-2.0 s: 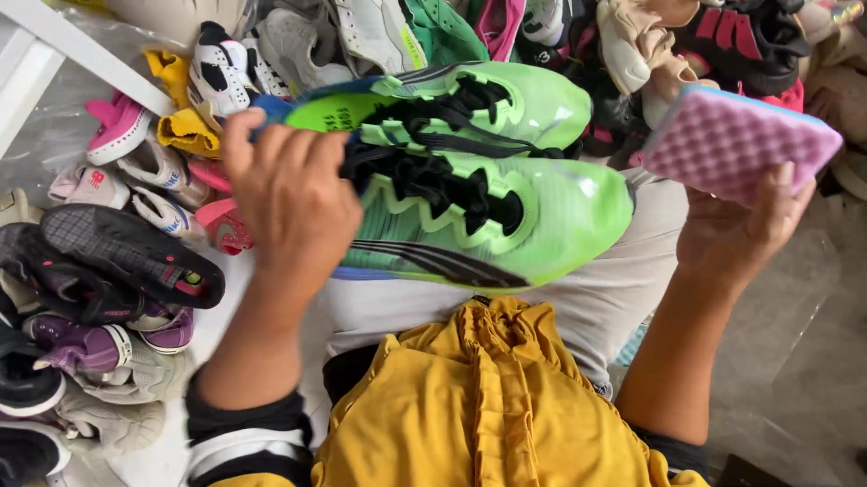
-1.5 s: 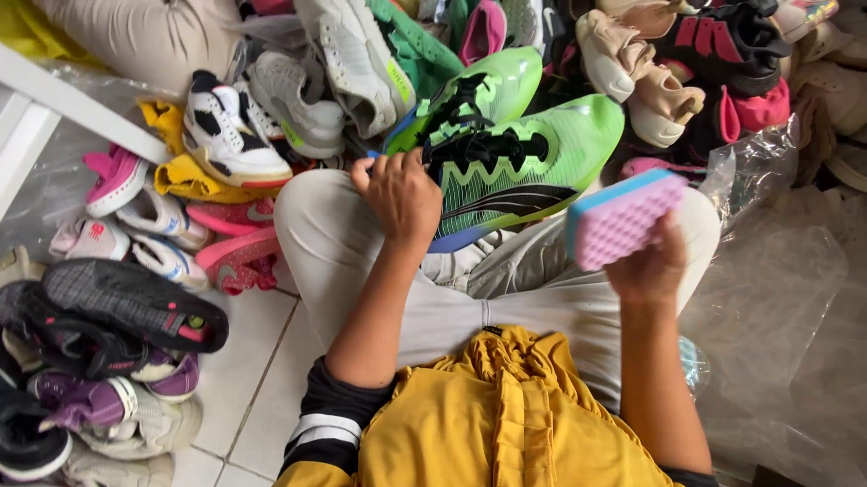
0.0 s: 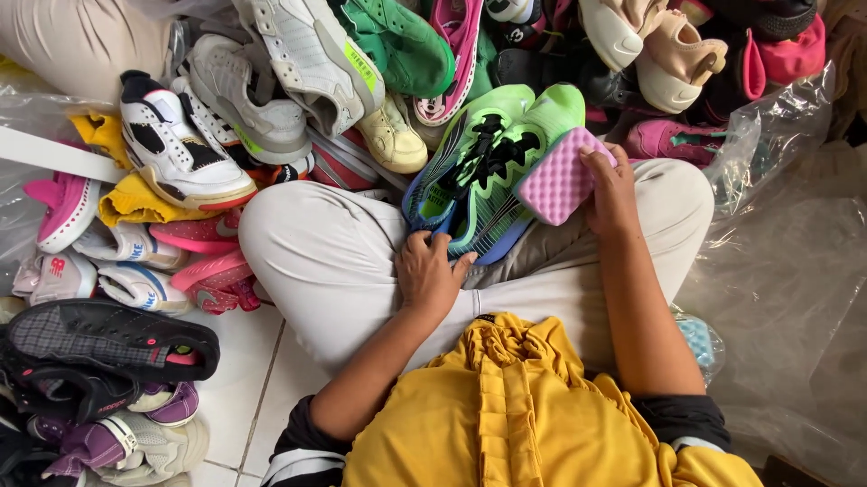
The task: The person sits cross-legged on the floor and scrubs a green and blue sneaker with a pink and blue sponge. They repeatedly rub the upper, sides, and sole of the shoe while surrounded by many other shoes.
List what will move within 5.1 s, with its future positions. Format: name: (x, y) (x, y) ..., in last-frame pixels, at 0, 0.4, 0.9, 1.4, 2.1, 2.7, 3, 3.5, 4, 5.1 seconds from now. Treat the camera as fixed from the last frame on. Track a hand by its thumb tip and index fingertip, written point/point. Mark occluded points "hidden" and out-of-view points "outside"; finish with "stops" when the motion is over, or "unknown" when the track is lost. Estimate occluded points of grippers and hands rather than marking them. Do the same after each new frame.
pink and blue sponge: (565, 176) (574, 173) (544, 181) (528, 183) (532, 161) (536, 183) (485, 201) (470, 227) (536, 146) (556, 172)
green and blue sneaker: (515, 176) (505, 167) (506, 160) (504, 148) (486, 159) (494, 160) (509, 141) (522, 155) (490, 169) (498, 192)
left hand: (473, 260)/(446, 240) (461, 246)/(442, 239) (482, 248)/(449, 218) (456, 223)/(437, 231) (454, 222)/(439, 227) (456, 220)/(438, 223) (435, 220)/(425, 226) (452, 230)/(437, 232) (448, 224)/(438, 226) (443, 230)/(433, 232)
right hand: (584, 148)/(589, 149) (606, 152)/(600, 145) (581, 160)/(574, 148) (560, 163)/(585, 135) (511, 190)/(563, 125) (522, 227)/(567, 145) (463, 238)/(479, 178) (457, 276)/(464, 211) (544, 191)/(554, 138) (561, 150)/(591, 135)

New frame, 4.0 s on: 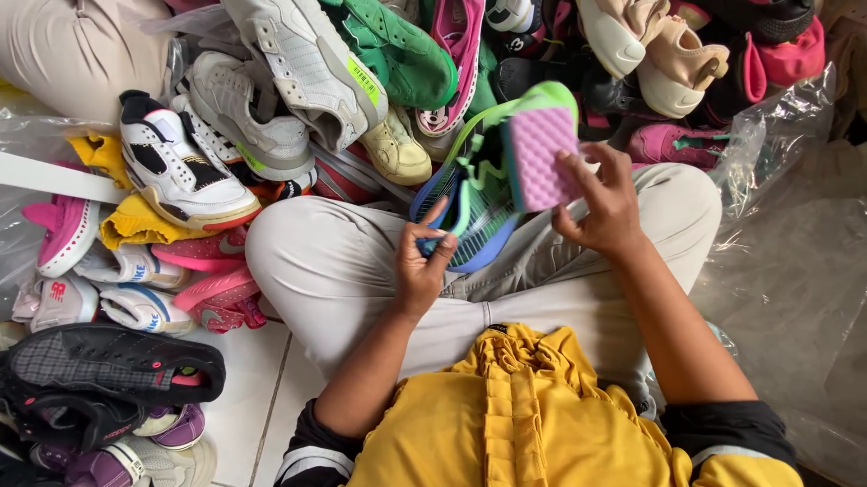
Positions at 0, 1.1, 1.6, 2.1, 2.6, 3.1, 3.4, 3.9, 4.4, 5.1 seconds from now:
pink and blue sponge: (542, 158) (562, 183) (585, 142) (577, 155) (562, 174) (558, 159) (462, 241) (565, 117) (513, 153) (497, 170)
green and blue sneaker: (496, 183) (505, 205) (506, 201) (501, 201) (484, 186) (469, 203) (481, 189) (470, 206) (464, 210) (460, 210)
left hand: (455, 239)/(444, 241) (451, 246)/(440, 248) (456, 249)/(447, 245) (451, 268)/(451, 239) (432, 258)/(445, 236) (441, 274)/(445, 251) (443, 273)/(440, 253) (443, 275)/(443, 249) (444, 272)/(445, 249) (427, 268)/(418, 234)
right hand: (551, 203)/(559, 151) (568, 162)/(596, 146) (564, 142)/(593, 116) (568, 148)/(589, 129) (580, 160)/(560, 153) (513, 203)/(579, 138) (452, 272)/(434, 226) (544, 162)/(562, 100) (501, 200)/(495, 141) (475, 209)/(480, 155)

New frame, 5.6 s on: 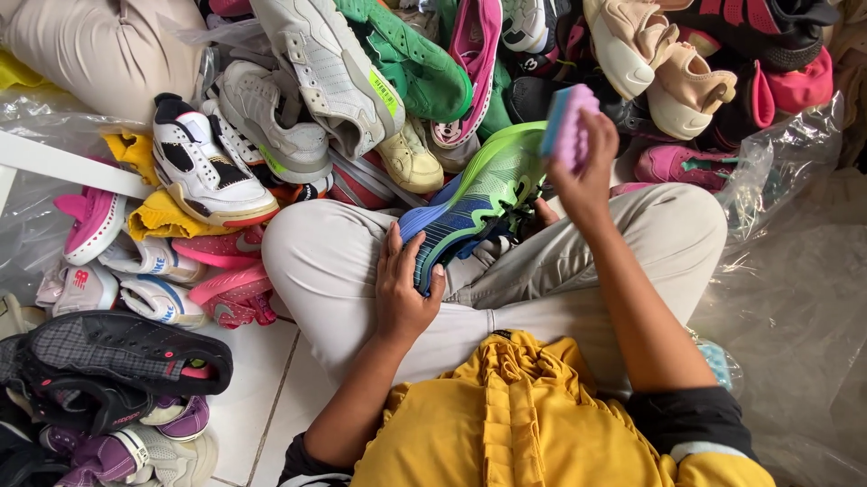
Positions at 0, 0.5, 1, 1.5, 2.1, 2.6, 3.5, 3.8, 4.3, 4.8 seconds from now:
pink and blue sponge: (569, 127) (521, 162) (598, 141) (525, 207) (504, 213) (464, 231) (440, 281) (519, 156) (435, 275) (537, 143)
green and blue sneaker: (474, 203) (470, 211) (475, 201) (473, 199) (469, 201) (482, 186) (465, 189) (452, 200) (469, 189) (478, 208)
left hand: (438, 267)/(422, 233) (438, 265)/(424, 232) (450, 281)/(417, 229) (456, 262)/(413, 215) (462, 273)/(434, 224) (451, 258)/(423, 218) (428, 240)/(408, 219) (426, 240)/(413, 226) (423, 249)/(409, 225) (441, 257)/(426, 228)
right hand: (546, 162)/(578, 112) (506, 205)/(506, 148) (649, 140)/(606, 130) (576, 187)/(527, 190) (500, 249)/(530, 189) (465, 261)/(461, 213) (445, 313)/(433, 261) (514, 183)/(526, 134) (441, 309)/(427, 259) (534, 161)/(550, 124)

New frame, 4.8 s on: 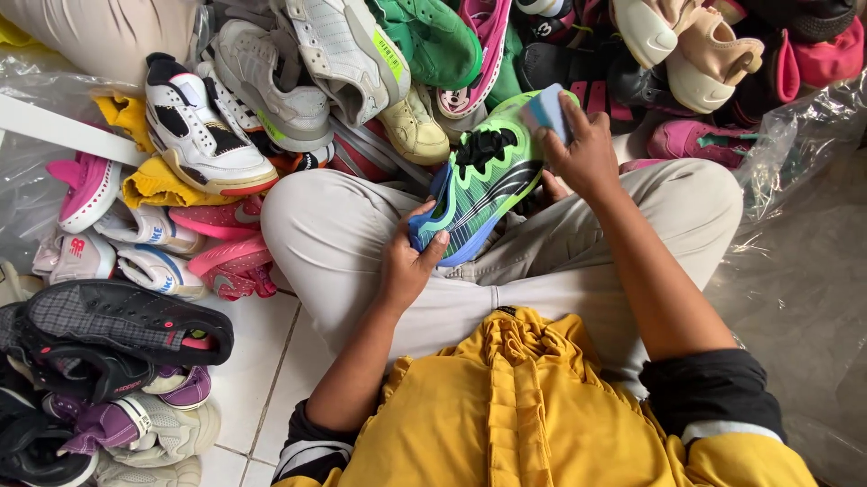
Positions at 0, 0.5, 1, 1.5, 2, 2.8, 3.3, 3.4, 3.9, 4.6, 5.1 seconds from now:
pink and blue sponge: (547, 115) (591, 138) (529, 203) (561, 159) (534, 195) (533, 226) (503, 244) (534, 210) (570, 140) (507, 165) (452, 240)
green and blue sneaker: (484, 183) (492, 219) (499, 245) (501, 240) (502, 258) (496, 265) (495, 245) (496, 252) (486, 217) (476, 167) (477, 158)
left hand: (445, 233)/(429, 203) (465, 280)/(482, 268) (483, 297)/(487, 291) (482, 296)/(490, 287) (486, 306)/(499, 301) (497, 333)/(510, 322) (482, 311)/(492, 299) (483, 309)/(491, 297) (432, 248)/(455, 232) (461, 233)/(436, 201) (433, 239)/(421, 237)
right hand: (544, 135)/(561, 96) (641, 106)/(572, 117) (517, 228)/(530, 181) (543, 183)/(596, 125) (527, 223)/(550, 174) (528, 254)/(542, 202) (503, 277)/(510, 224) (525, 237)/(542, 190) (561, 167)/(591, 131) (501, 192)/(531, 138) (455, 273)/(448, 226)

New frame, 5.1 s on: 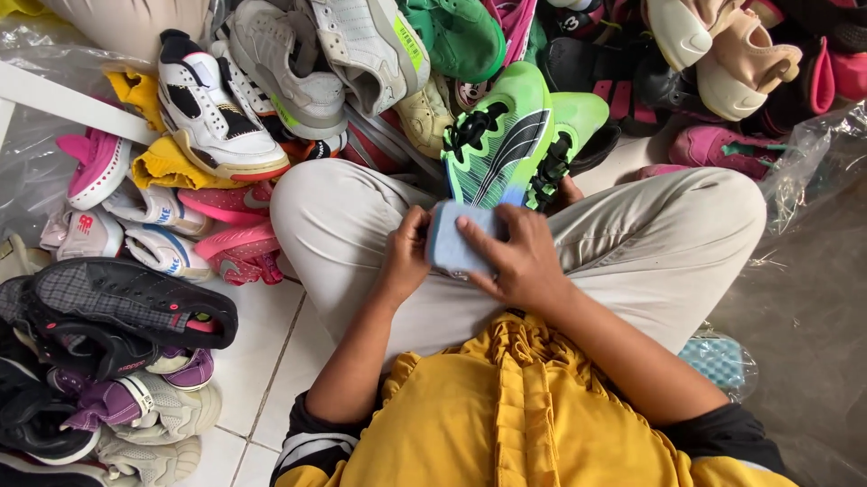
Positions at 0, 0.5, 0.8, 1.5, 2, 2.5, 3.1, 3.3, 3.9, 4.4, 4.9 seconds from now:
pink and blue sponge: (465, 239) (562, 96) (468, 243) (595, 118) (549, 146) (467, 206) (552, 125) (564, 120) (458, 212) (538, 116) (472, 161)
green and blue sneaker: (494, 156) (498, 176) (531, 158) (514, 201) (485, 199) (479, 189) (475, 211) (480, 208) (484, 185) (472, 200) (464, 192)
left hand: (444, 236)/(432, 233) (447, 235)/(427, 238) (444, 234)/(428, 240) (454, 236)/(442, 238) (474, 279)/(461, 284) (452, 266)/(465, 254) (450, 265)/(460, 255) (449, 265)/(461, 254) (449, 260)/(455, 249) (435, 254)/(454, 240) (408, 264)/(438, 243)
right hand: (465, 273)/(461, 225) (546, 122)/(572, 72) (466, 280)/(463, 232) (588, 130)/(616, 101) (544, 138)/(566, 107) (472, 250)/(481, 186) (547, 150)/(565, 101) (556, 140)/(578, 100) (455, 245)/(450, 194) (532, 137)/(555, 92) (466, 189)/(474, 135)

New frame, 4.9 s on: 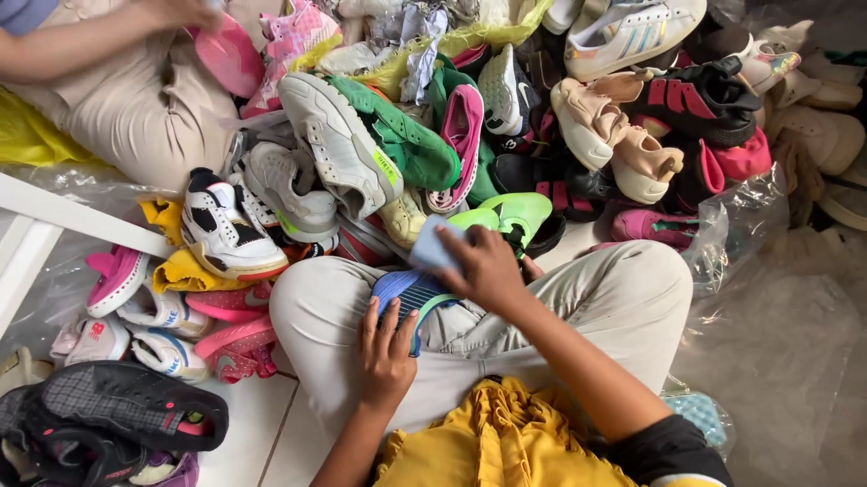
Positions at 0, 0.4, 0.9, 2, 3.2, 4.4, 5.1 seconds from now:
pink and blue sponge: (439, 246) (489, 209) (519, 199) (536, 261) (484, 227) (477, 223) (541, 184)
green and blue sneaker: (433, 271) (434, 272) (441, 275) (479, 300) (461, 245) (506, 199) (492, 211)
left hand: (390, 336)/(415, 315) (392, 334)/(416, 311) (400, 303)/(389, 288) (410, 279)/(404, 285) (424, 287)/(413, 279) (463, 259)/(453, 241) (458, 260)/(446, 254)
right hand: (436, 268)/(439, 226) (485, 222)/(497, 193) (509, 207)/(530, 186) (527, 277)/(541, 248) (483, 251)/(492, 206) (469, 250)/(487, 199) (546, 217)/(556, 163)

